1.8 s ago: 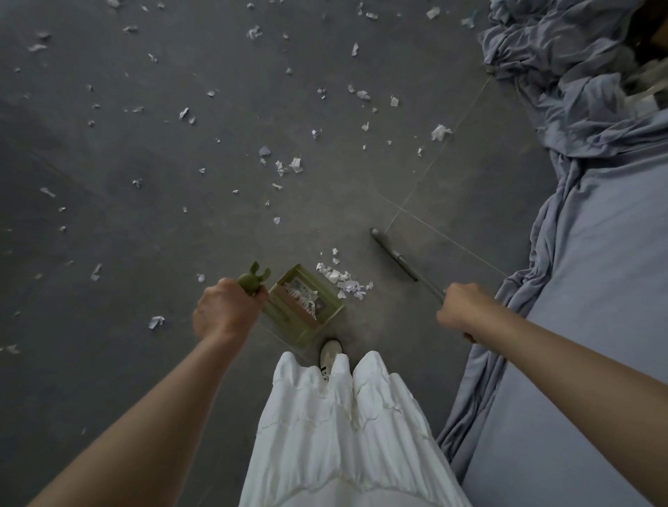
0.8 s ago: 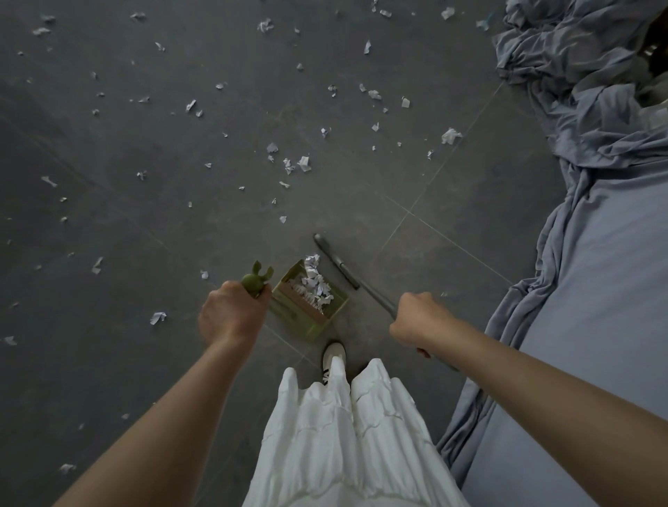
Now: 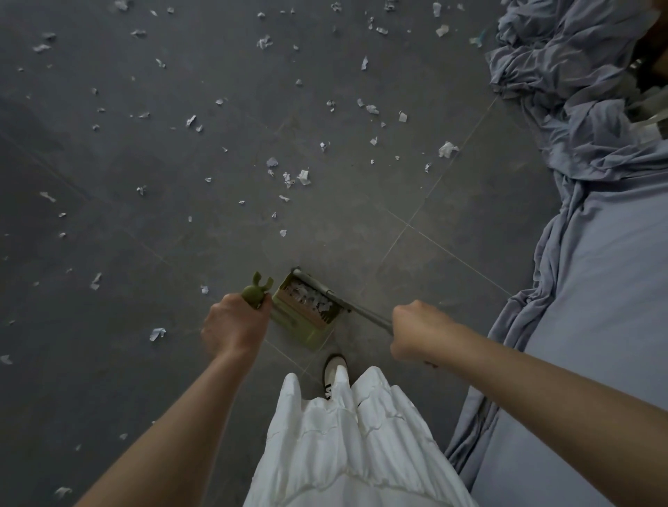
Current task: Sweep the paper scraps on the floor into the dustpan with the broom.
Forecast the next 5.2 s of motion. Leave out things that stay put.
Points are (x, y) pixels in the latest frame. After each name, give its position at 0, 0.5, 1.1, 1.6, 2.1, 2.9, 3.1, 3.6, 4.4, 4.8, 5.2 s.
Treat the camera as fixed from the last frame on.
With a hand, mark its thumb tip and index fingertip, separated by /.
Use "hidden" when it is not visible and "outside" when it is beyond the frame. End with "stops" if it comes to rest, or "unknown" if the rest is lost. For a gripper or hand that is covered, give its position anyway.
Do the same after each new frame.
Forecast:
green long-handled dustpan: (305, 310) (311, 255) (314, 178) (364, 142) (397, 102) (389, 58) (400, 62) (434, 54) (429, 14) (401, 2) outside
gray broom: (347, 305) (391, 245) (396, 245) (439, 166) (459, 118) (457, 50) (469, 64) (500, 14) outside outside outside
pile of white paper scraps: (312, 298) (312, 246) (306, 172) (357, 139) (392, 99) (388, 58) (400, 62) (435, 50) (431, 8) outside outside
crumpled white paper wad: (448, 149) (448, 149) (448, 149) (448, 149) (448, 149) (448, 149) (448, 149) (448, 149) (448, 149) (400, 63) (389, 58)
left hand: (269, 290)/(244, 311) (270, 242)/(251, 269) (281, 179)/(272, 214) (327, 142)/(318, 178) (358, 99)/(349, 134) (355, 49)/(342, 78) (368, 51)/(355, 77) (401, 46)/(392, 70) (399, 5)/(386, 33) outside/(367, 23) outside/(361, 17)
right hand: (403, 337)/(409, 340) (430, 279)/(441, 278) (460, 243)/(466, 249) (498, 162)/(500, 167) (515, 116)/(515, 124) (527, 34)/(520, 45) (547, 46)/(535, 59) (558, 8)/(551, 19) (540, 6)/(542, 3) outside outside

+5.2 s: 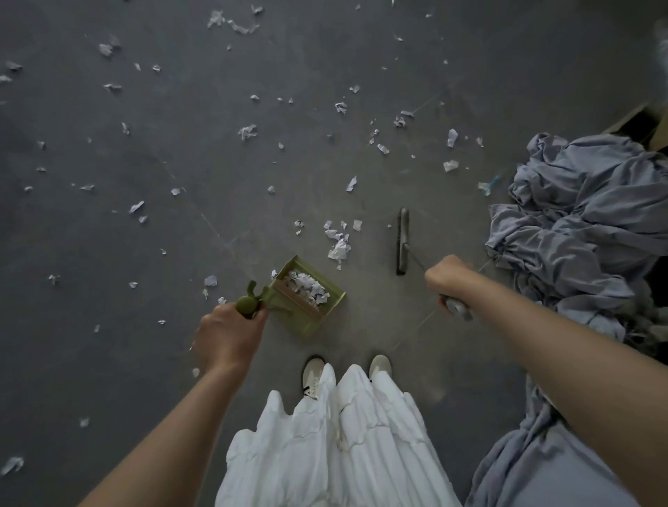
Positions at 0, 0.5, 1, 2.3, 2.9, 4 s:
green long-handled dustpan: (303, 297) (338, 283) (337, 285) (319, 281) (328, 276) (327, 287)
gray broom: (412, 256) (418, 232) (389, 268) (371, 257) (381, 265) (375, 248)
pile of white paper scraps: (308, 286) (352, 262) stops
crumpled white paper wad: (339, 250) (339, 250) (335, 283) hidden hidden hidden
left hand: (262, 298)/(239, 322) (303, 284)/(281, 310) (307, 286)/(285, 312) (289, 291)/(277, 320) (297, 283)/(280, 311) (289, 296)/(271, 324)
right hand: (437, 281)/(435, 295) (447, 256)/(452, 261) (444, 274)/(449, 279) (446, 266)/(443, 272) (446, 279)/(443, 288) (427, 267)/(425, 277)

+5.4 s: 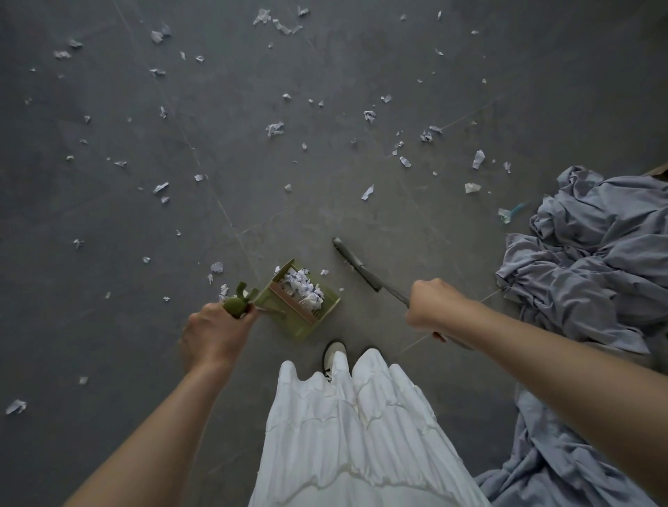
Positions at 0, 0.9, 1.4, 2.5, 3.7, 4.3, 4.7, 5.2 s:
green long-handled dustpan: (296, 300) (293, 297) (312, 253) (395, 146) (480, 60) (505, 59) (508, 60) (510, 52)
gray broom: (380, 283) (336, 301) (364, 246) (475, 120) (605, 78) (612, 81) (596, 46) (636, 50)
pile of white paper scraps: (303, 289) (303, 289) (321, 228) (449, 81) outside outside outside outside
blue and white scrap: (508, 213) (508, 213) (508, 213) hidden hidden (570, 115) (536, 68) (451, 147)
left hand: (254, 302)/(233, 322) (246, 295)/(229, 322) (274, 253)/(260, 279) (355, 152)/(351, 181) (446, 55)/(436, 77) (471, 52)/(461, 75) (477, 51)/(463, 79) (477, 44)/(468, 69)
right hand: (424, 309)/(423, 317) (392, 335)/(394, 338) (422, 286)/(422, 281) (510, 129)/(518, 123) (636, 99)/(641, 92) (628, 95)/(629, 92) (625, 59)/(620, 58) (653, 62)/(654, 58)

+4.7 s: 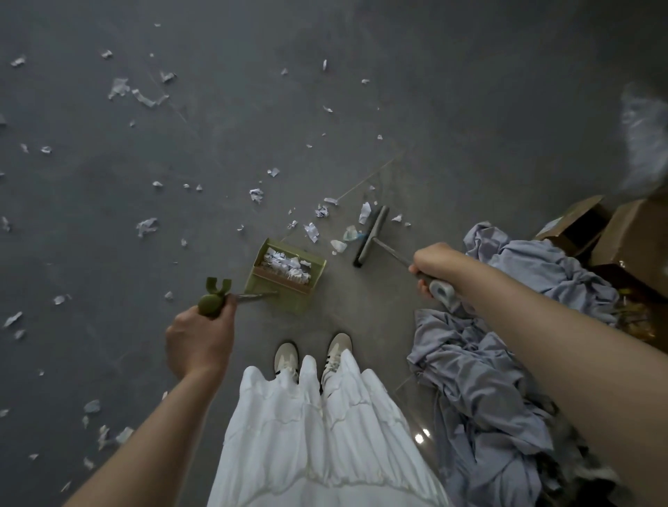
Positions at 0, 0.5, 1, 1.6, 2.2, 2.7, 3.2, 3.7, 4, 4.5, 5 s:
green long-handled dustpan: (284, 277) (286, 267) (263, 257) (206, 228) (179, 230) (184, 228) (212, 213) (248, 182) (253, 177) (251, 173) (265, 167)
gray broom: (388, 249) (438, 244) (378, 216) (333, 212) (261, 160) (208, 161) (252, 133) (299, 72) (311, 58) (317, 91) (330, 93)
pile of white paper scraps: (288, 264) (290, 254) (262, 242) (198, 208) (167, 209) (169, 202) (200, 178) (241, 144) (246, 136) (243, 129) (258, 117)
blue and white scrap: (353, 234) (346, 225) (346, 225) (346, 225) (227, 146) (249, 129) (270, 112) (291, 97) (291, 97) (286, 99) (282, 135)
left hand: (229, 289)/(221, 321) (227, 281)/(221, 313) (193, 281)/(192, 314) (146, 248)/(142, 280) (123, 253)/(117, 283) (125, 260)/(124, 291) (162, 254)/(168, 281) (197, 221)/(197, 248) (199, 217)/(198, 243) (210, 208)/(207, 226) (230, 186)/(223, 210)
right hand: (421, 267)/(412, 270) (460, 258)/(453, 265) (400, 227)/(392, 231) (348, 208)/(337, 207) (292, 176)/(284, 170) (254, 166)/(257, 166) (283, 124)/(290, 130) (331, 68)/(329, 64) (342, 64)/(346, 70) (351, 105)/(355, 102) (381, 91)/(392, 95)

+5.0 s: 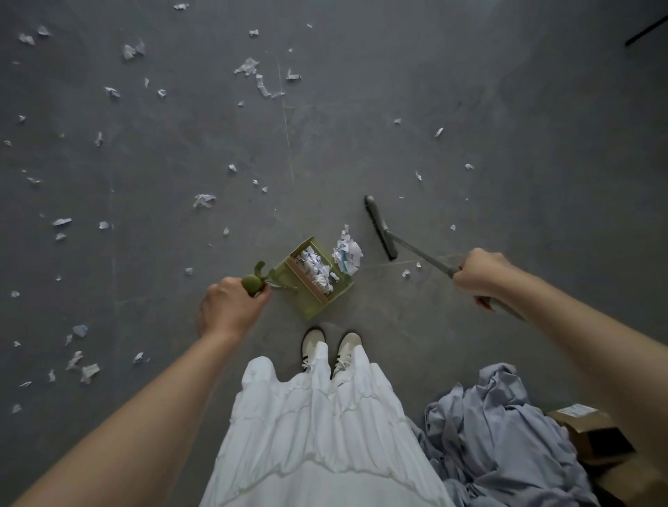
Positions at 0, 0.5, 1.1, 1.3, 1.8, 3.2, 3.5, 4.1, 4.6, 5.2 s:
green long-handled dustpan: (311, 277) (311, 277) (317, 262) (316, 263) (317, 265) (293, 229) (304, 208) (401, 180) (432, 117) (396, 51)
gray broom: (409, 247) (436, 279) (374, 258) (355, 263) (355, 255) (385, 227) (405, 222) (505, 172) (558, 126) (504, 94)
pile of white paper scraps: (318, 269) (318, 269) (318, 269) (318, 269) (318, 269) (304, 209) (323, 183) (431, 153) (461, 81) (418, 6)
blue and white scrap: (343, 254) (343, 254) (343, 242) (326, 254) (323, 255) (295, 217) (306, 194) (402, 169) (428, 107) (395, 46)
left hand: (267, 283)/(250, 301) (265, 284)/(247, 302) (277, 266)/(259, 286) (277, 266)/(259, 285) (281, 270)/(264, 291) (242, 241)/(231, 272) (253, 228)/(244, 260) (348, 186)/(332, 220) (381, 122)/(371, 153) (351, 55)/(346, 83)
right hand: (460, 277)/(468, 290) (466, 307)/(461, 320) (409, 287)/(407, 296) (390, 291)/(391, 293) (412, 281)/(409, 287) (436, 243)/(442, 248) (456, 229)/(457, 234) (564, 190)/(562, 196) (574, 150)/(584, 154) (516, 101)/(516, 89)

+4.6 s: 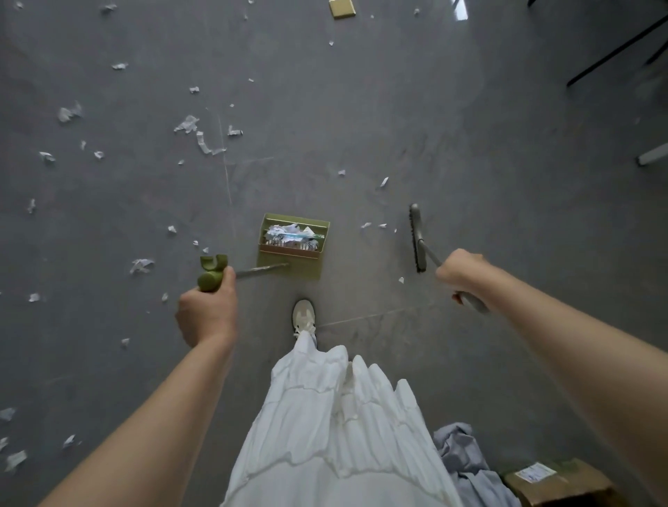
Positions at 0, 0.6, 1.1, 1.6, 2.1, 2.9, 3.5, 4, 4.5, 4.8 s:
green long-handled dustpan: (292, 247) (255, 175) (250, 138) (262, 86) (271, 70) (206, 41) (131, 27) (88, 45) (89, 57) (113, 38)
gray broom: (428, 251) (373, 215) (358, 131) (383, 88) (400, 94) (288, 5) outside (131, 14) (133, 4) outside
pile of white paper scraps: (292, 236) (259, 169) (252, 132) (263, 81) (272, 68) (207, 37) (126, 20) (81, 37) (83, 48) (107, 29)
blue and white scrap: (290, 234) (258, 167) (252, 130) (263, 79) (270, 64) (205, 34) (126, 18) (81, 35) (83, 46) (107, 27)
left hand: (226, 266)/(224, 293) (201, 187)/(199, 215) (200, 148)/(197, 178) (214, 94)/(214, 122) (215, 82)/(215, 105) (157, 49)/(161, 81) (84, 49)/(96, 87) (44, 62)/(64, 107) (42, 81)/(62, 120) (65, 59)/(81, 97)
right hand: (444, 278)/(452, 284) (387, 221)/(380, 213) (368, 140)/(365, 131) (408, 104)/(405, 100) (419, 101)/(414, 99) (319, 14)/(320, 8) outside (170, 8)/(168, 2) outside outside

